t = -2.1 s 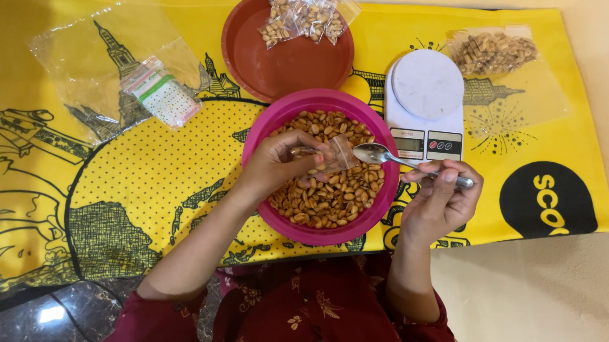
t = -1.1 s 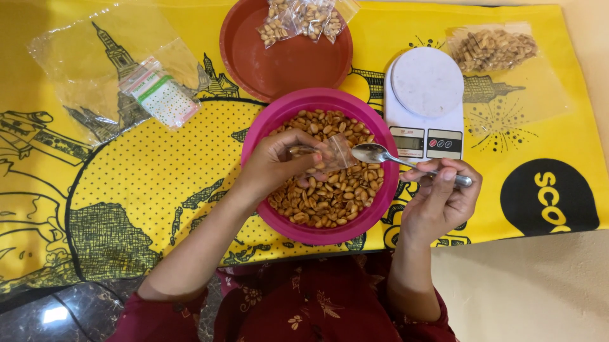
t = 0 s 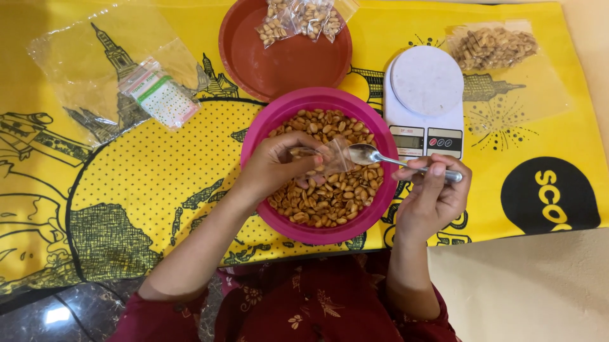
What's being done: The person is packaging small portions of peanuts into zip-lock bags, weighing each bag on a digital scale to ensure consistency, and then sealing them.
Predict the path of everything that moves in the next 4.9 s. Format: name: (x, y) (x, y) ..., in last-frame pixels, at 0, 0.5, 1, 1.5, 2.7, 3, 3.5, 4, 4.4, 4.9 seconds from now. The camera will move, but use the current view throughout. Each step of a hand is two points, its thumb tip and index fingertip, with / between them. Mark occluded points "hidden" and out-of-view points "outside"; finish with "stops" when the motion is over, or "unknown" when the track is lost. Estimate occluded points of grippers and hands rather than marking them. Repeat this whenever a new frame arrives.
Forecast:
metal spoon: (398, 162) (407, 154) (374, 154) stops
small zip-lock bag of peanuts: (327, 158) (328, 157) (328, 151) (331, 165) (427, 86) stops
left hand: (318, 158)/(324, 146) (319, 160)/(324, 149) (320, 153)/(324, 133) (335, 180)/(339, 145) (237, 89)/(244, 84) (244, 94)/(248, 87) (244, 93)/(252, 91) stops
right hand: (445, 166)/(438, 159) (452, 162)/(448, 156) (403, 142)/(404, 136) (343, 175)/(350, 160) (510, 91)/(513, 85) (502, 97)/(509, 85) (501, 94)/(505, 84) (454, 86)/(440, 71) (456, 88)/(442, 80) (469, 88)/(463, 69)

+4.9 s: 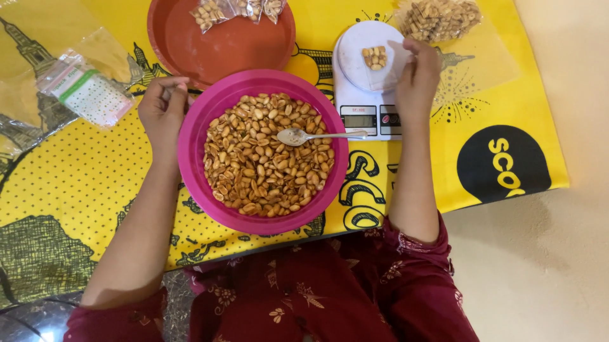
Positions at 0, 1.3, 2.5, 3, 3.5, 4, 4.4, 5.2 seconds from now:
small zip-lock bag of peanuts: (377, 65) (377, 65) (377, 65) (377, 65) (377, 65) (377, 65) (376, 66) (391, 83)
right hand: (414, 63)/(405, 43) (388, 64)/(393, 35) (429, 65)/(424, 48) (411, 63)/(407, 43) (403, 67)/(388, 58) (398, 84)/(390, 63) (383, 89)/(380, 71) (411, 68)/(413, 65)

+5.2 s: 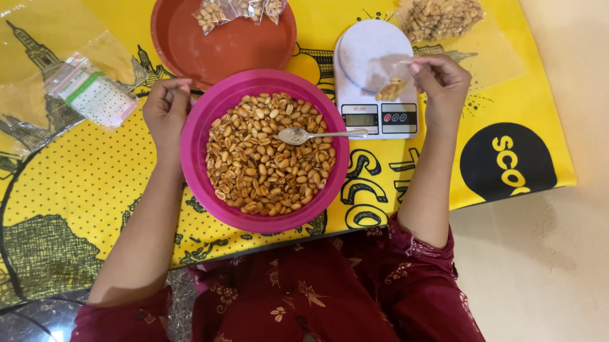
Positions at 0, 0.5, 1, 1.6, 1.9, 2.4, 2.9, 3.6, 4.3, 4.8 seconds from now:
small zip-lock bag of peanuts: (393, 81) (391, 72) (386, 55) (389, 67) (389, 67) (389, 67) (389, 67) (361, 68) (257, 58) (260, 62)
left hand: (183, 85)/(191, 82) (183, 86)/(191, 83) (184, 86)/(191, 83) (184, 86)/(192, 83) (184, 86)/(193, 83) (184, 85)/(193, 82) (177, 83)/(185, 80) (229, 59)/(227, 33) (251, 66)/(224, 25) (247, 61)/(229, 29)
right hand: (413, 65)/(414, 62) (411, 65)/(413, 61) (398, 65)/(402, 55) (440, 69)/(427, 55) (447, 69)/(432, 56) (444, 70)/(430, 56) (411, 77)/(409, 66) (377, 48)/(379, 38) (250, 74)/(246, 54) (263, 69)/(265, 55)

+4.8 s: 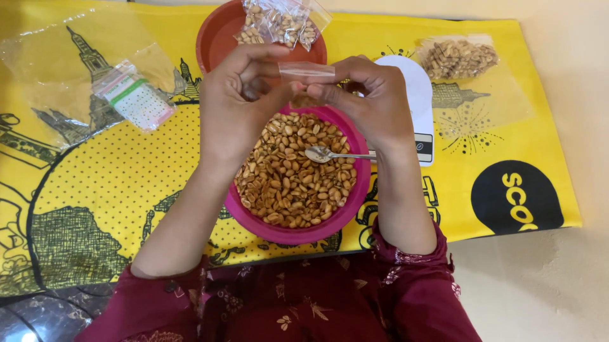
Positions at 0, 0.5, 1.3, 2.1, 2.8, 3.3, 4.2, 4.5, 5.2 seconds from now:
small zip-lock bag of peanuts: (305, 84) (303, 76) (308, 86) (310, 89) (314, 104) (318, 107) (322, 76) (318, 74) (307, 68)
left hand: (299, 83)/(289, 55) (297, 81)/(287, 58) (310, 95)/(311, 74) (302, 88)/(307, 81) (310, 94)/(306, 98) (299, 99)/(297, 100) (295, 79)/(293, 81) (322, 111)/(315, 83) (317, 106)/(306, 78)
right hand: (310, 90)/(313, 78) (307, 84)/(308, 70) (315, 87)/(317, 76) (322, 89)/(315, 84) (319, 93)/(319, 90) (336, 88)/(336, 90) (323, 118)/(320, 90) (321, 115)/(322, 90) (324, 98)/(313, 83)

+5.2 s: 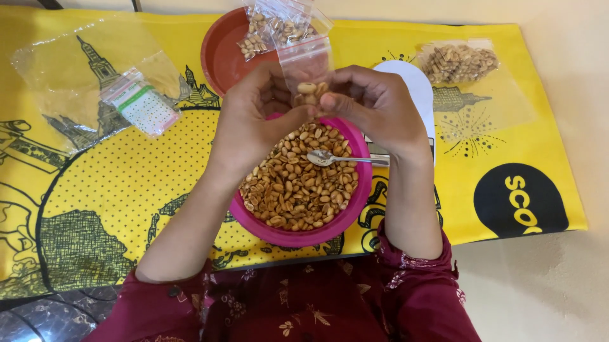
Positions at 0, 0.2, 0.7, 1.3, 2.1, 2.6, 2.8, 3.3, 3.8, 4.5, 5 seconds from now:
small zip-lock bag of peanuts: (306, 74) (313, 78) (307, 72) (316, 77) (304, 72) (305, 69) (303, 71) (300, 72) (307, 68) (304, 73) (294, 88)
left hand: (317, 111)/(306, 84) (318, 113)/(309, 87) (313, 106)/(304, 83) (315, 110)/(309, 81) (310, 102)/(300, 84) (308, 92)/(305, 80) (306, 93)/(299, 82) (302, 92)/(296, 79) (306, 94)/(298, 62) (303, 88)/(297, 79) (290, 75)/(293, 67)
right hand: (323, 103)/(312, 88) (324, 95)/(321, 85) (322, 101)/(319, 78) (319, 110)/(315, 82) (316, 92)/(315, 65) (320, 100)/(322, 58) (319, 101)/(318, 60) (314, 99)/(317, 67) (323, 86)/(328, 73) (315, 90)/(322, 78) (305, 116)/(299, 96)

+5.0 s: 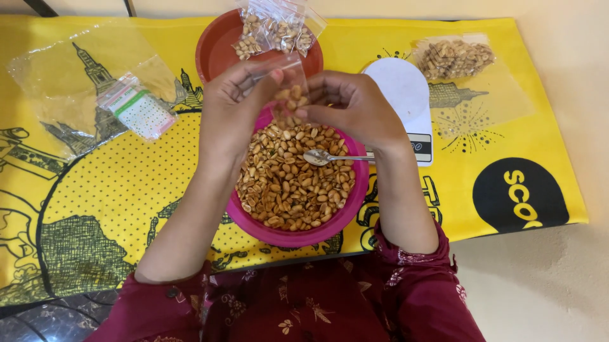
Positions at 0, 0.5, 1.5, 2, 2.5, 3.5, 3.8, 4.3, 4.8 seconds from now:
small zip-lock bag of peanuts: (286, 88) (336, 62) (480, 45) stops
small zip-lock bag of peanuts: (308, 34) (308, 34) (308, 34) (308, 34) (308, 34) (395, 75) (396, 93) stops
left hand: (282, 75)/(285, 67) (269, 68)/(269, 52) (186, 21)/(212, 45) (188, 20)/(209, 38) outside/(181, 13) outside/(111, 5) outside/(124, 20) outside/(144, 24) outside/(143, 22)
right hand: (299, 116)/(292, 96) (357, 86)/(350, 70) (499, 40)/(495, 43) (502, 26)/(502, 29) (329, 34)/(333, 21) (408, 77)/(405, 73) (442, 69)/(438, 69) (464, 69)/(457, 70) (463, 69)/(457, 69)

